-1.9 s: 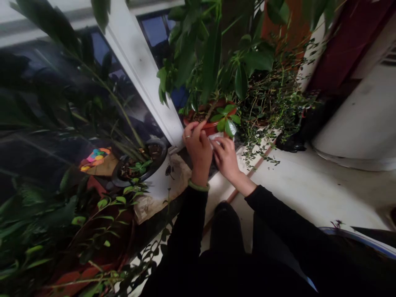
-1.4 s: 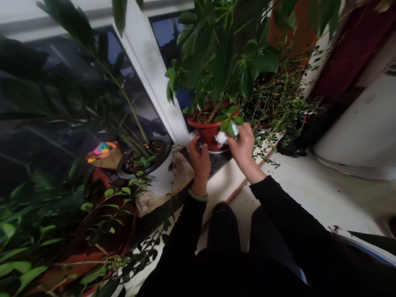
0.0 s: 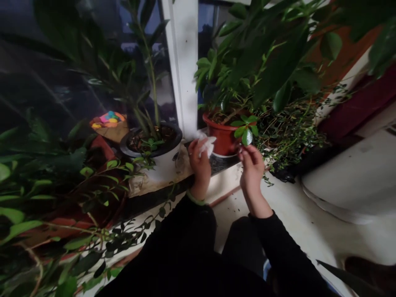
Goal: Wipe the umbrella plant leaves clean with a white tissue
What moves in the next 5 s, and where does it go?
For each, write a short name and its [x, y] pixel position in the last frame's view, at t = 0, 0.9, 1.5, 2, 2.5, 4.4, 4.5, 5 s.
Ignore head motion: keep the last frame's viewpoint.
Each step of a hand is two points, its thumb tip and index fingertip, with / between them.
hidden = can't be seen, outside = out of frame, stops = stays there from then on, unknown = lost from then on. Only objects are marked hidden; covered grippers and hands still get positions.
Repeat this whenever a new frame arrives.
white tissue: [206, 144] [216, 139] [211, 132] [215, 139] [218, 146] [214, 132] [219, 136] [253, 160]
left hand: [205, 148]/[207, 140] [218, 142]/[218, 137] [216, 135]/[212, 125] unknown
right hand: [242, 150]/[243, 144] [247, 134]/[248, 127] [247, 134]/[248, 129] [245, 133]/[245, 128] [245, 134]/[244, 127] [245, 136]/[245, 126] [246, 135]/[245, 125] [252, 166]/[253, 154]

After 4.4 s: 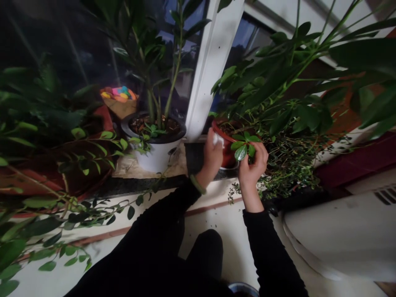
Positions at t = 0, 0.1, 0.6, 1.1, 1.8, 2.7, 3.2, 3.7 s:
white tissue: [217, 139] [220, 145] [246, 177] [253, 183] [269, 127] [266, 128] [270, 123] [265, 125]
left hand: [218, 138]/[215, 125] [220, 146]/[217, 129] [246, 198]/[250, 166] [258, 199]/[272, 162] [224, 131]/[217, 133] [231, 140]/[226, 143] [234, 138]/[226, 143] [226, 132]/[219, 136]
right hand: [246, 153]/[248, 143] [246, 153]/[248, 143] [243, 184]/[248, 172] [252, 175]/[252, 172] [268, 128]/[266, 123] [266, 128]/[264, 125] [268, 125]/[267, 122] [270, 126]/[266, 130]

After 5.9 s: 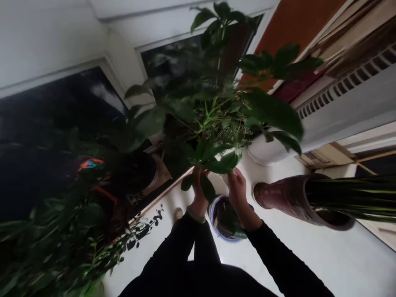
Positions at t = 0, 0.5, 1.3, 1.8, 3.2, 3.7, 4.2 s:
white tissue: hidden [252, 196] [269, 195] [264, 192] [242, 152] [251, 175] [262, 188]
left hand: [199, 162]/[203, 160] [227, 173]/[228, 168] [219, 138]/[242, 140] [231, 148]/[230, 137] [220, 136]/[241, 142] [223, 135]/[241, 145] [230, 129]/[242, 142]
right hand: [228, 168]/[226, 170] [256, 191]/[254, 187] [274, 203]/[267, 185] [268, 185]/[258, 182] [245, 153]/[236, 147] [259, 167]/[253, 168] [265, 184]/[262, 180]

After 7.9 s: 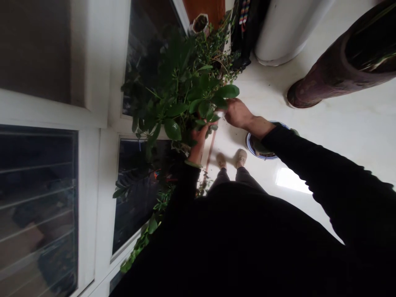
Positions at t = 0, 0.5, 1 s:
white tissue: [221, 113] [215, 122] [244, 94]
right hand: [224, 112]/[217, 115] [213, 118]/[206, 120] [238, 97]/[232, 100]

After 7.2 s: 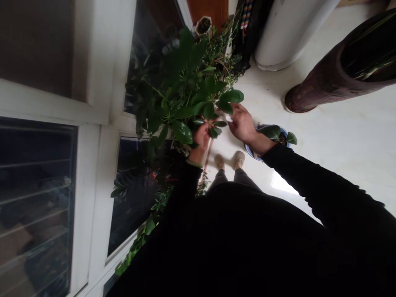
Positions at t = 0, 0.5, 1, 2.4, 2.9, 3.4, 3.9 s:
white tissue: [227, 117] [240, 105] hidden [264, 114] [239, 87] [253, 100] [246, 102]
left hand: [207, 121]/[211, 112] [207, 120]/[212, 114] [205, 120]/[210, 107] [227, 134]/[214, 122] [221, 95]/[231, 77] [224, 100]/[236, 79] [225, 102]/[231, 81]
right hand: [227, 118]/[217, 118] [235, 111]/[226, 108] unknown

